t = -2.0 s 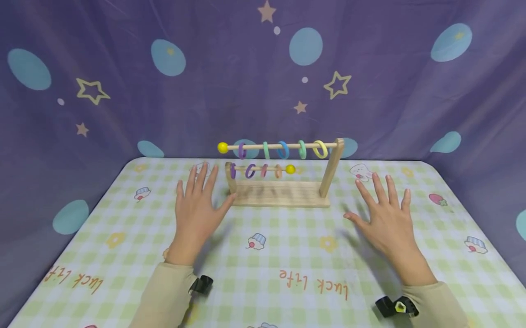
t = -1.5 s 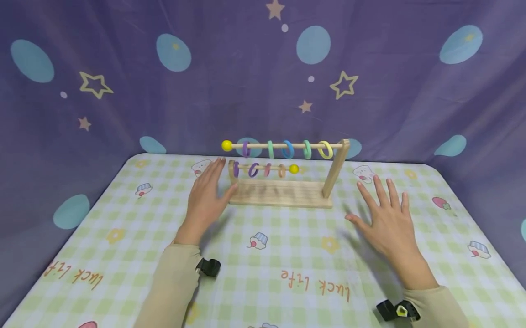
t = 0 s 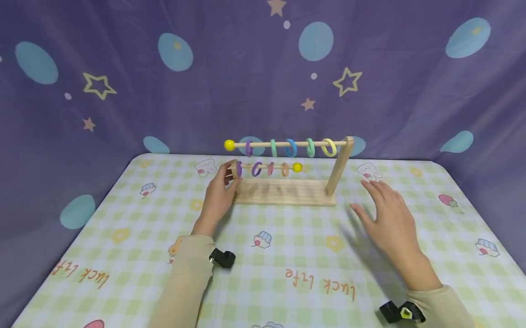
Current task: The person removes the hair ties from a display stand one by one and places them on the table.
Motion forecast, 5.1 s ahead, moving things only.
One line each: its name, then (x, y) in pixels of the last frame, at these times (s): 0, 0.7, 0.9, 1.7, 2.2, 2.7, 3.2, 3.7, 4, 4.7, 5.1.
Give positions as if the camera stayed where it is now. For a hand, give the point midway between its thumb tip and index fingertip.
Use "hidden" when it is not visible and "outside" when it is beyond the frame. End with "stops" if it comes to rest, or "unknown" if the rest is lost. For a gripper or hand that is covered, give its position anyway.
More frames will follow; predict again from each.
right hand: (347, 194) (340, 200) (335, 199) (305, 183) (291, 181) (286, 176) (283, 175) (276, 174) (275, 175) (280, 174) (285, 172)

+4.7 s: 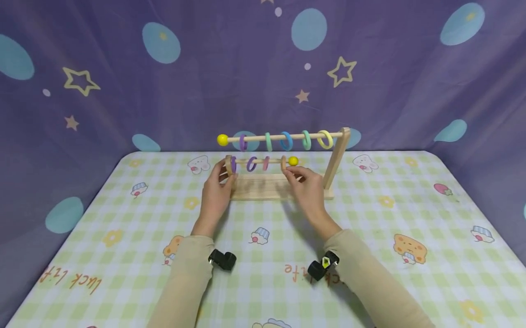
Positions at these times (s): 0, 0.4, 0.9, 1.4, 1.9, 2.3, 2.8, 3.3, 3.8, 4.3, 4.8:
peach hair tie: (284, 163) (288, 162) (293, 162) (294, 161) (297, 161) (300, 164) (300, 170) (288, 177) (275, 181) (264, 186) (253, 191)
right hand: (276, 169) (281, 167) (287, 167) (291, 167) (291, 168) (293, 171) (294, 175) (282, 181) (270, 184) (258, 189) (248, 194)

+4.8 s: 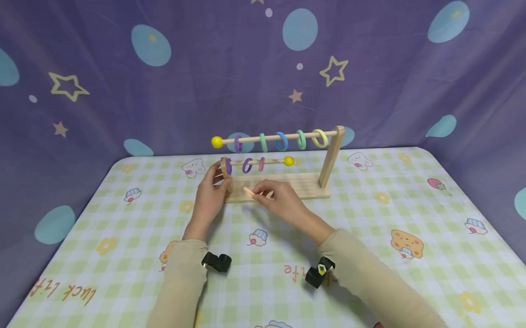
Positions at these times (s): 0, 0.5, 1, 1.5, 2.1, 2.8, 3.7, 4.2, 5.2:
peach hair tie: (249, 192) (240, 199) (238, 208) (237, 211) (236, 216) stops
right hand: (244, 196) (236, 203) (233, 211) (233, 213) (234, 210) (239, 199) (252, 175) (253, 171) (251, 171)

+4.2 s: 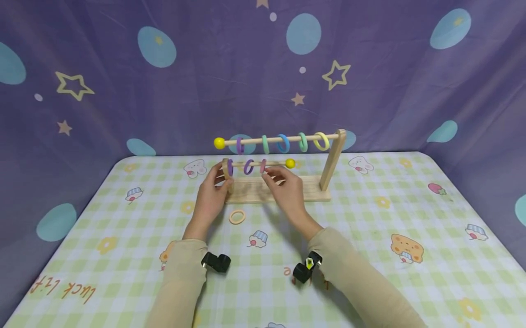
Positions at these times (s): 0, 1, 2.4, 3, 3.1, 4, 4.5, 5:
pink hair tie: (263, 166) (263, 166) (279, 165) (287, 164) (288, 164) (292, 164) (299, 163) (298, 168)
right hand: (254, 173) (252, 173) (271, 171) (277, 169) (278, 169) (286, 170) (289, 168) (288, 174)

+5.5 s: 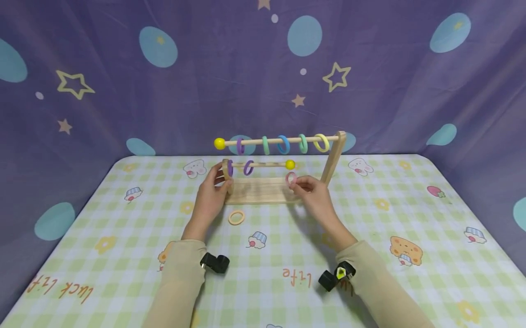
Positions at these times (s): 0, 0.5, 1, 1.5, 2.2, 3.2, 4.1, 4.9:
pink hair tie: (292, 179) (284, 186) (278, 190) (267, 194) (259, 206) (255, 211) (252, 217) (252, 216)
right hand: (283, 184) (278, 190) (271, 196) (259, 200) (250, 209) (249, 216) (246, 218) (247, 204)

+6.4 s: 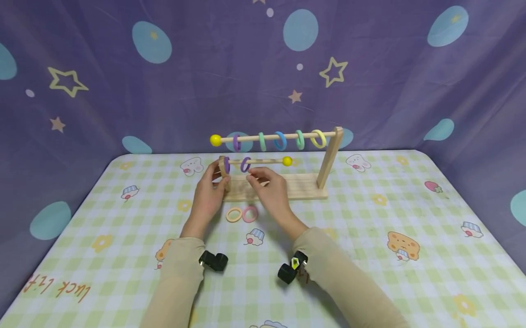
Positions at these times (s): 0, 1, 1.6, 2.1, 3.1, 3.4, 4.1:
purple hair tie: (246, 165) (245, 165) (247, 165) (253, 165) (267, 163) (271, 164) (280, 163)
right hand: (239, 174) (234, 174) (237, 173) (243, 172) (258, 170) (261, 170) (270, 170)

